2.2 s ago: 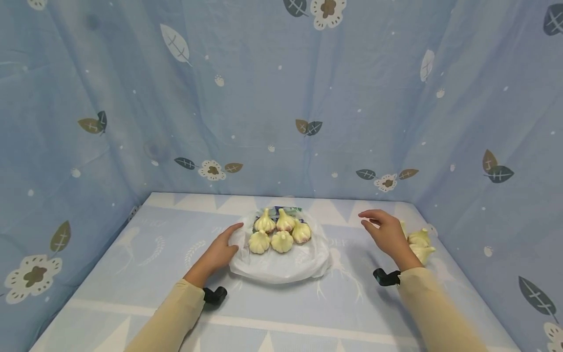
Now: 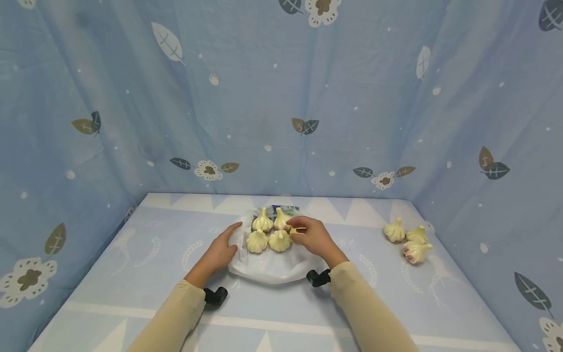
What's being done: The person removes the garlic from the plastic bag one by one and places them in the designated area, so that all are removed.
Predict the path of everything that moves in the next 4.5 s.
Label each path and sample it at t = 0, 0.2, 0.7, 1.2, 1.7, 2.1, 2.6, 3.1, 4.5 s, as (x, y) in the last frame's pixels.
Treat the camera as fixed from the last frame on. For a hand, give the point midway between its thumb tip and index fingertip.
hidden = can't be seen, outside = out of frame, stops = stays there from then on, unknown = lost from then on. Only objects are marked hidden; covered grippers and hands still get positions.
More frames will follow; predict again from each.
garlic bulb: (280, 242) (280, 242) (278, 242) (278, 242) (281, 243) (285, 243) (293, 238) (305, 231) (359, 234)
right hand: (286, 230) (280, 234) (274, 237) (275, 238) (278, 234) (284, 233) (292, 227) (305, 219) (358, 222)

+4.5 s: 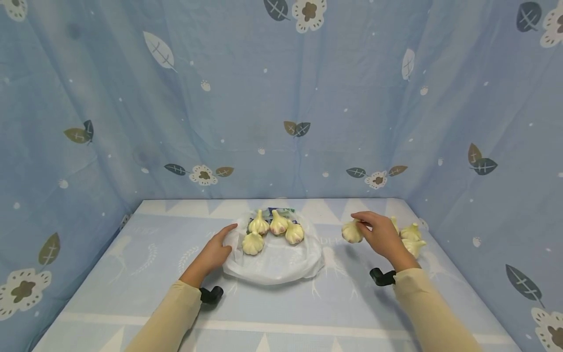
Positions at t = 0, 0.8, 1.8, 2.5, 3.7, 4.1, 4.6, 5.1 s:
garlic bulb: (353, 232) (371, 237) (387, 244) (387, 245) (387, 250) stops
right hand: (352, 221) (373, 225) (389, 233) (387, 234) (354, 223) (338, 219) (316, 219) (299, 218)

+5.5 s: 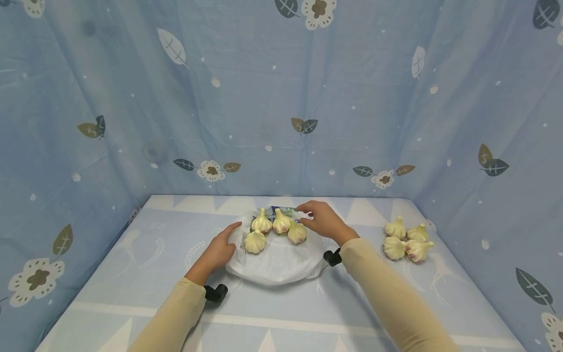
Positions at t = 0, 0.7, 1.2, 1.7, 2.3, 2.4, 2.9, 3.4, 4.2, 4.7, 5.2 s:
garlic bulb: (297, 233) (296, 234) (295, 235) (292, 235) (295, 231) (297, 230) (310, 227) (322, 221) (369, 221) (392, 233) (410, 246)
right hand: (295, 216) (287, 221) (286, 223) (283, 224) (289, 220) (291, 219) (306, 215) (323, 209) (374, 209) (397, 222) (413, 235)

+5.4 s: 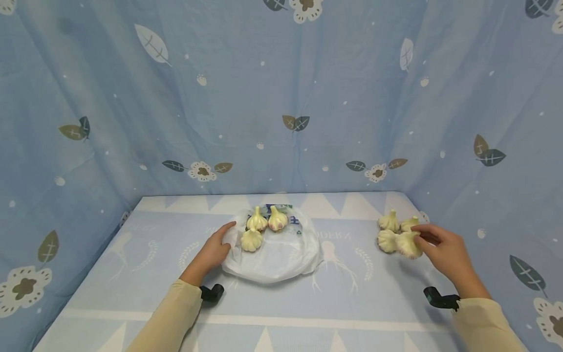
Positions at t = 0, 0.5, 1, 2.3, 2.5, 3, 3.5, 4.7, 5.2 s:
garlic bulb: (409, 244) (413, 254) (414, 257) stops
right hand: (411, 234) (415, 244) (416, 248) (393, 236) (382, 233) (355, 227) (327, 223) (282, 215) (267, 223)

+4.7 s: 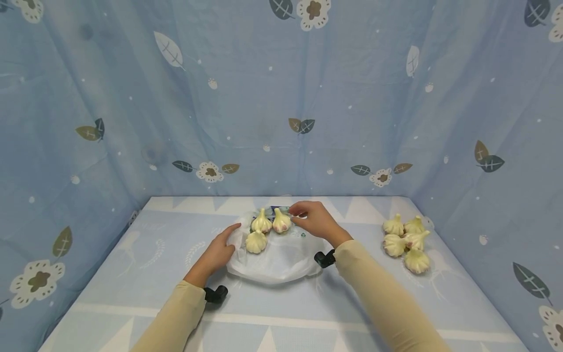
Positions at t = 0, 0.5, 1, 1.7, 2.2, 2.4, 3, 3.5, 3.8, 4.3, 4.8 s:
garlic bulb: (256, 242) (256, 242) (256, 242) (254, 246) (256, 246) (260, 244) (271, 239) (283, 238) (291, 236) (309, 231) (335, 230)
right hand: (287, 216) (271, 223) (256, 235) (252, 238) (256, 236) (258, 234) (270, 228) (282, 227) (291, 225) (310, 221) (338, 220)

